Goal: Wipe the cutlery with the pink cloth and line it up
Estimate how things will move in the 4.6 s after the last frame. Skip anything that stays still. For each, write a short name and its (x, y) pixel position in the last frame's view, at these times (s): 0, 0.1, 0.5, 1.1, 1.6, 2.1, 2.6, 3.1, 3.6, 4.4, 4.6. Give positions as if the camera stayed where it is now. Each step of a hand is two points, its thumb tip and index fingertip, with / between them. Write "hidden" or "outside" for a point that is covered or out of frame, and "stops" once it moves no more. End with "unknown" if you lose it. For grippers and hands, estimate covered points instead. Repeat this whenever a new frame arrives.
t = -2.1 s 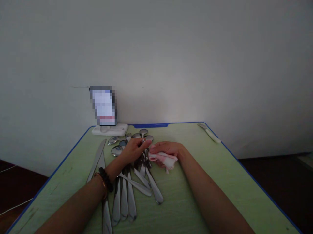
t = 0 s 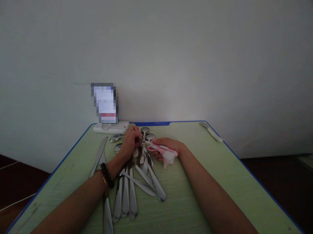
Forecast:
pink and white cloth: (165, 155) (165, 155) (165, 153) (164, 153) (164, 154) (173, 150) (171, 147) stops
white-handled fork: (148, 143) (148, 143) (148, 139) (150, 139) (149, 138) (149, 133) (145, 129) (198, 130) (206, 134) (208, 131) (208, 131)
right hand: (153, 140)/(151, 150) (153, 141)/(151, 150) (153, 140)/(151, 146) (153, 141)/(150, 146) (153, 145)/(151, 147) (160, 144)/(158, 146) (152, 139)/(151, 144) (198, 133)/(197, 134) (207, 137)/(202, 133) (208, 135)/(205, 127) (208, 135)/(205, 126)

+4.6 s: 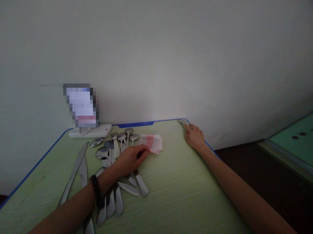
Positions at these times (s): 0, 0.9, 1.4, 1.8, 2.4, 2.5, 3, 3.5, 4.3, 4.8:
pink and white cloth: (152, 143) (142, 140) (144, 133) (143, 133) (144, 133) (142, 133) (146, 135) (140, 137) (144, 129) (150, 125)
white-handled fork: (116, 145) (116, 145) (116, 145) (116, 145) (116, 145) (116, 145) (116, 145) (115, 146) (118, 143) (133, 133)
long steel spoon: (123, 185) (123, 185) (123, 185) (118, 181) (120, 177) stops
steel table knife: (74, 173) (74, 173) (74, 173) (74, 173) (74, 173) (60, 197) (66, 194) (84, 198) (84, 198) hidden
steel table knife: (84, 183) (84, 183) (84, 183) (84, 183) (84, 183) (85, 203) (88, 188) (99, 191) (99, 191) hidden
left hand: (147, 152)/(150, 153) (109, 144)/(105, 145) (105, 179)/(111, 173) (114, 173)/(119, 179) unknown
right hand: (187, 131)/(184, 123) (145, 143)/(144, 131) (150, 134)/(148, 127) (149, 134)/(147, 127) (149, 133)/(147, 127) (147, 135)/(146, 126) (127, 163)/(123, 143) (143, 139)/(143, 130) (146, 132)/(144, 127) (153, 125)/(149, 122)

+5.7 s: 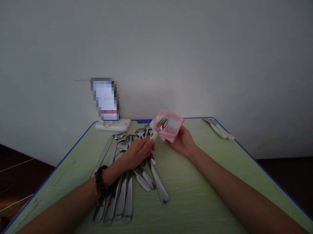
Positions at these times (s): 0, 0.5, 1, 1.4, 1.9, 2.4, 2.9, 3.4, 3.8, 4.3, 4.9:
pink and white cloth: (168, 125) (165, 128) (165, 127) (164, 125) (167, 130) (166, 132) (167, 132) (167, 134) (167, 131) (168, 133) (170, 132)
left hand: (154, 139)/(153, 151) (155, 142)/(152, 155) (156, 141)/(155, 152) (156, 139)/(154, 146) (156, 141)/(155, 148) (157, 144)/(153, 152) (157, 144)/(153, 152) (157, 145)/(154, 152) (156, 142)/(154, 148) (155, 140)/(156, 138) (154, 141)/(158, 131)
right hand: (172, 123)/(165, 121) (164, 129)/(163, 127) (163, 128)/(162, 130) (168, 123)/(167, 121) (171, 122)/(163, 123) (162, 130)/(160, 131) (163, 127)/(162, 130) (165, 131)/(163, 130) (166, 124)/(164, 127) (166, 129)/(164, 129) (171, 121)/(165, 124)

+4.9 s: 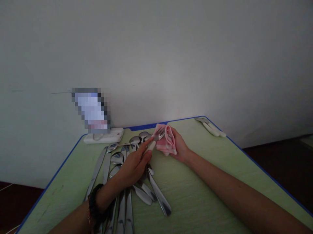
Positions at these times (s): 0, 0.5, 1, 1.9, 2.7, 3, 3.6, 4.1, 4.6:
right hand: (165, 127)/(160, 131) (157, 134)/(157, 138) (157, 135)/(156, 139) (159, 133)/(158, 137) (156, 136)/(157, 137) (156, 137)/(157, 137) (155, 137)/(157, 138) (156, 137)/(156, 138) (161, 137)/(159, 136)

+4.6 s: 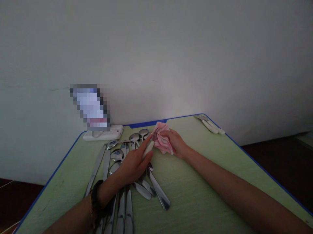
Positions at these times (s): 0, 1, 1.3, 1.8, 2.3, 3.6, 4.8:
pink and white cloth: (162, 137) (163, 134) (161, 131) (157, 133) (158, 131) (159, 125) (155, 132)
white-handled fork: (151, 144) (153, 139) (148, 132) (143, 133) (142, 128) (143, 129) (146, 132)
left hand: (152, 152)/(151, 135) (153, 149)/(154, 134) (151, 136)/(155, 128) (141, 137)/(145, 129) (136, 131)/(138, 127) (140, 135)/(141, 139) (144, 135)/(143, 148)
right hand: (160, 134)/(158, 133) (158, 129)/(157, 131) (157, 123)/(156, 128) (152, 125)/(151, 130) (154, 126)/(152, 128) (162, 122)/(156, 119) (158, 121)/(151, 126)

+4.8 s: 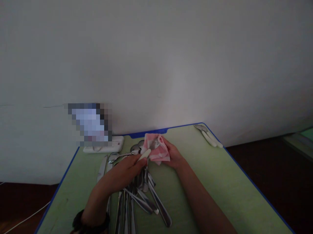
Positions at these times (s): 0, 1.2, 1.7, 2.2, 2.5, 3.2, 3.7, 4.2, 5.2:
pink and white cloth: (157, 148) (160, 141) (155, 144) (157, 143) (158, 142) (155, 141) (152, 141) (154, 141) (152, 142)
white-handled fork: (148, 152) (149, 147) (150, 149) (149, 151) (149, 148) (149, 146) (148, 146) (148, 145) (141, 135)
left hand: (147, 157)/(145, 168) (148, 156)/(147, 162) (151, 157)/(150, 160) (149, 159)/(147, 164) (148, 155)/(145, 164) (148, 154)/(147, 160) (149, 154)/(149, 157) (147, 151)/(146, 151) (140, 144)/(139, 142)
right hand: (159, 137)/(153, 142) (166, 130)/(156, 132) (153, 142)/(152, 143) unknown

